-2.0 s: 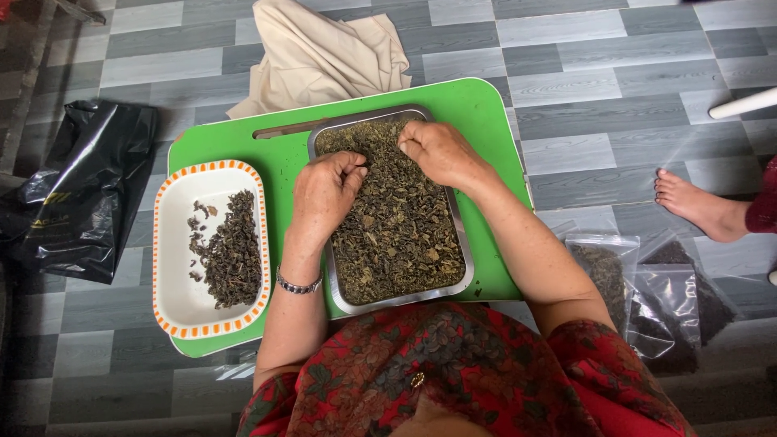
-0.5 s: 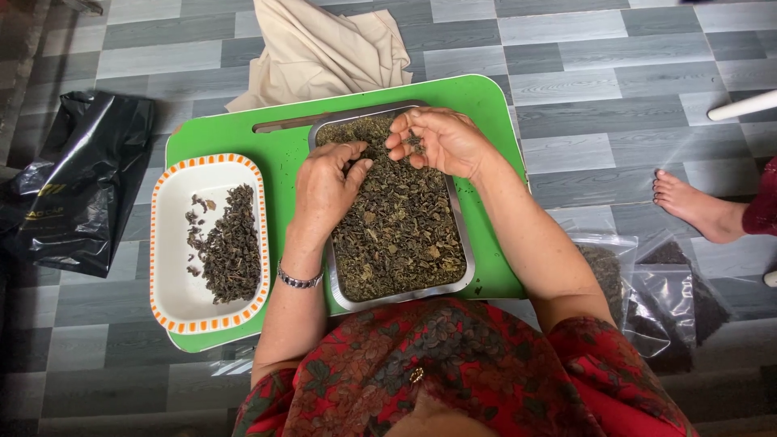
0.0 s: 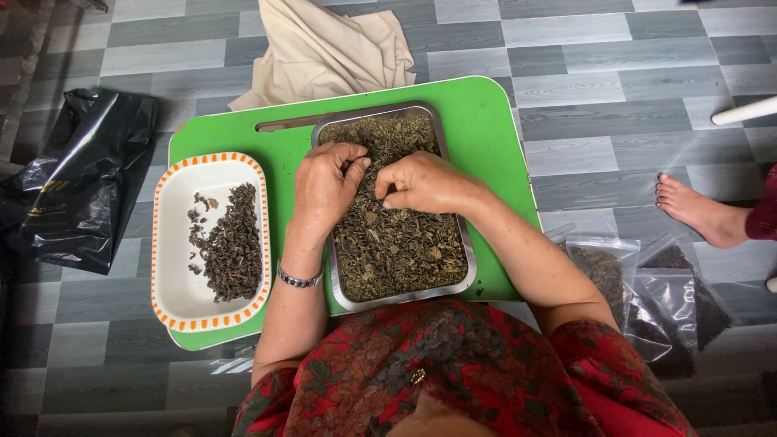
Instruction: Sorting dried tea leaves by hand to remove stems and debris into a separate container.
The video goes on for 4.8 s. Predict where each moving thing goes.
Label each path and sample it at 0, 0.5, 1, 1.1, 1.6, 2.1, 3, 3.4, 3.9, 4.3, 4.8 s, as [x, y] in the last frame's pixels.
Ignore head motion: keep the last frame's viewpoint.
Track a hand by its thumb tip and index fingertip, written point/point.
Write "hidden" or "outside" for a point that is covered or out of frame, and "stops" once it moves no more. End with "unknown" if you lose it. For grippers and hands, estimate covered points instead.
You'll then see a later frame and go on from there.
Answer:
small handful of dark tea pieces: [417, 151] [417, 157] [417, 163] [413, 158] [421, 164] hidden hidden hidden hidden hidden [419, 170]
left hand: [366, 159]/[366, 153] [367, 162]/[368, 155] [367, 164]/[368, 157] [371, 169]/[374, 164] [399, 201]/[405, 189] [389, 195]/[387, 184] [361, 162]/[373, 153] [360, 159]/[370, 149] [338, 157]/[346, 142] [356, 165]/[358, 151] [356, 157]/[358, 148]
right hand: [384, 200]/[379, 201] [384, 207]/[378, 200] [395, 143]/[390, 151] [403, 133]/[394, 143] [407, 136]/[406, 157] [404, 141]/[402, 159] [401, 150]/[397, 152] [400, 148]/[397, 153] [408, 194]/[402, 187] [405, 195]/[407, 195] [400, 148]/[396, 159]

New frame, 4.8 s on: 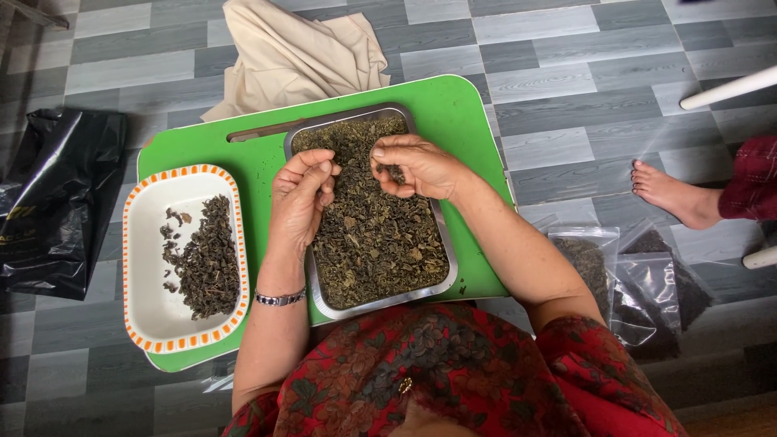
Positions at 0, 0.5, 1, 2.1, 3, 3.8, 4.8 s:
left hand: [330, 164]/[332, 154] [366, 191]/[369, 185] [341, 173]/[340, 170] [347, 191]/[342, 184] [345, 181]/[355, 179] [306, 167]/[314, 153] [315, 158]/[322, 153]
right hand: [374, 153]/[371, 164] [386, 152]/[379, 153] [384, 159]/[381, 152] [373, 154]/[372, 162] [389, 123]/[389, 154] [360, 181]/[345, 176] [369, 161]/[364, 165]

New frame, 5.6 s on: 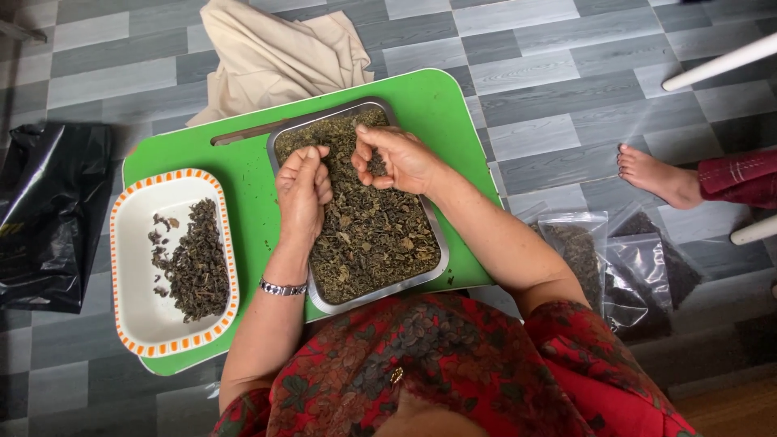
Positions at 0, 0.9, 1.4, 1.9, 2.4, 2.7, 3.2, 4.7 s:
small handful of dark tea pieces: [378, 164] hidden hidden hidden hidden [416, 125] [259, 175] hidden
left hand: [314, 149]/[326, 150] [235, 144]/[245, 146] [274, 194]/[275, 193] [275, 198]/[266, 203] [268, 191]/[258, 200] [317, 177]/[313, 202] [80, 241]/[121, 226] [306, 276]/[300, 275]
right hand: [359, 128]/[366, 156] [398, 89]/[398, 111] [391, 97]/[390, 118] [391, 98]/[390, 118] [394, 95]/[391, 116] [399, 84]/[392, 105] [238, 135]/[230, 163] [392, 124]/[388, 116]

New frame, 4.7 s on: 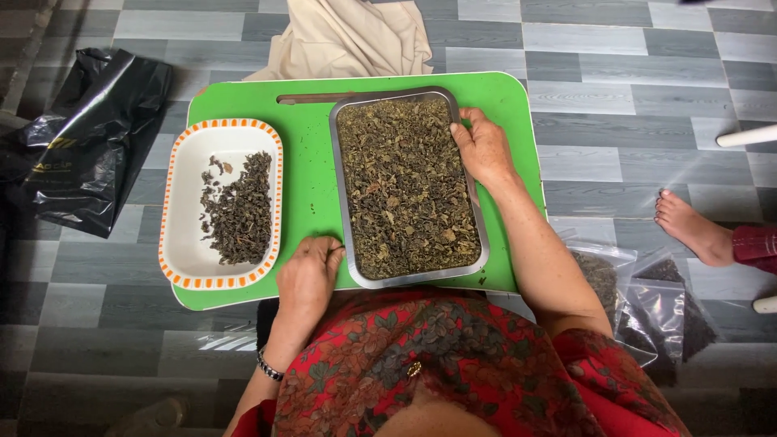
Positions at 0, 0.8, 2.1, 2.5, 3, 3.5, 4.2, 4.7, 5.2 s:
metal tray of dried tea leaves: [408, 187] [406, 190] [387, 204] stops
left hand: [343, 255]/[338, 253] [332, 255]/[319, 258] [365, 181]/[370, 178] [368, 252]/[364, 212] [389, 247]/[380, 176] [360, 169]/[369, 136] [366, 142]/[374, 142] [367, 136]/[372, 140] [378, 145]/[373, 139]
right hand: [457, 126]/[454, 118] [449, 136]/[448, 127] [433, 149]/[434, 134] [427, 205]/[435, 167] [405, 233]/[389, 172] [390, 154]/[378, 138] [405, 140]/[396, 142] [398, 138]/[398, 141] [420, 121]/[414, 117]

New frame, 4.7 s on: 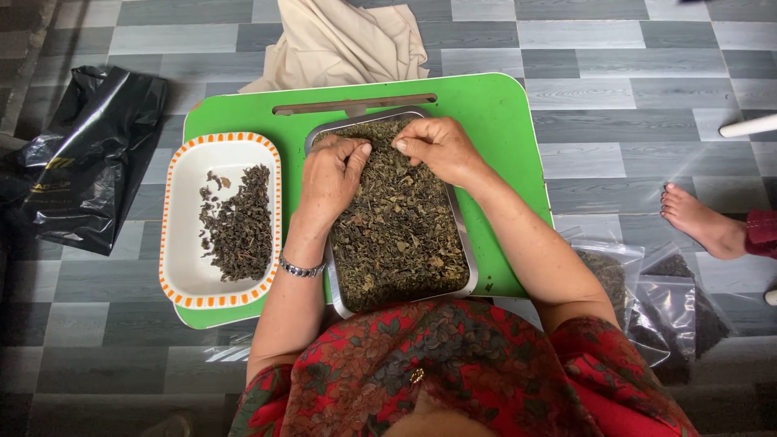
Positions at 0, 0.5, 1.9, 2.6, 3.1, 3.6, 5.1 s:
left hand: [365, 143]/[370, 147] [376, 153]/[372, 146] [330, 126]/[343, 129] [356, 159]/[358, 161] [360, 173]/[365, 172] [366, 158]/[366, 153] [358, 146]/[357, 138]
right hand: [397, 144]/[396, 147] [418, 126]/[413, 122] [404, 148]/[404, 142] [389, 182]/[382, 177] [392, 149]/[387, 155] [399, 141]/[396, 145] [409, 147]/[408, 155]

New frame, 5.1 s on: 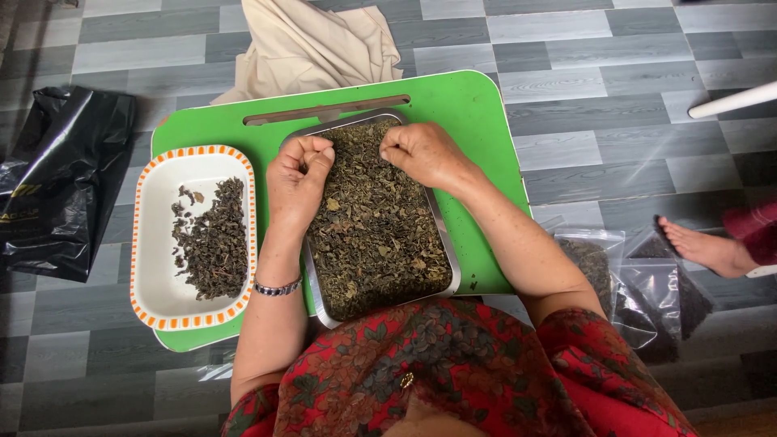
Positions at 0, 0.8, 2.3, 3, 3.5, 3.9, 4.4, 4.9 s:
left hand: [331, 152]/[330, 143] [323, 152]/[324, 145] [344, 159]/[338, 160] [345, 145]/[348, 163] [350, 143]/[349, 160] [343, 136]/[345, 155] [328, 141]/[329, 151] [332, 144]/[335, 157]
right hand: [384, 149]/[383, 157] [383, 131]/[378, 144] [386, 140]/[375, 132] [383, 138]/[370, 134] [366, 154]/[360, 144] [368, 195]/[362, 180] [363, 161]/[362, 152] [386, 122]/[381, 133]

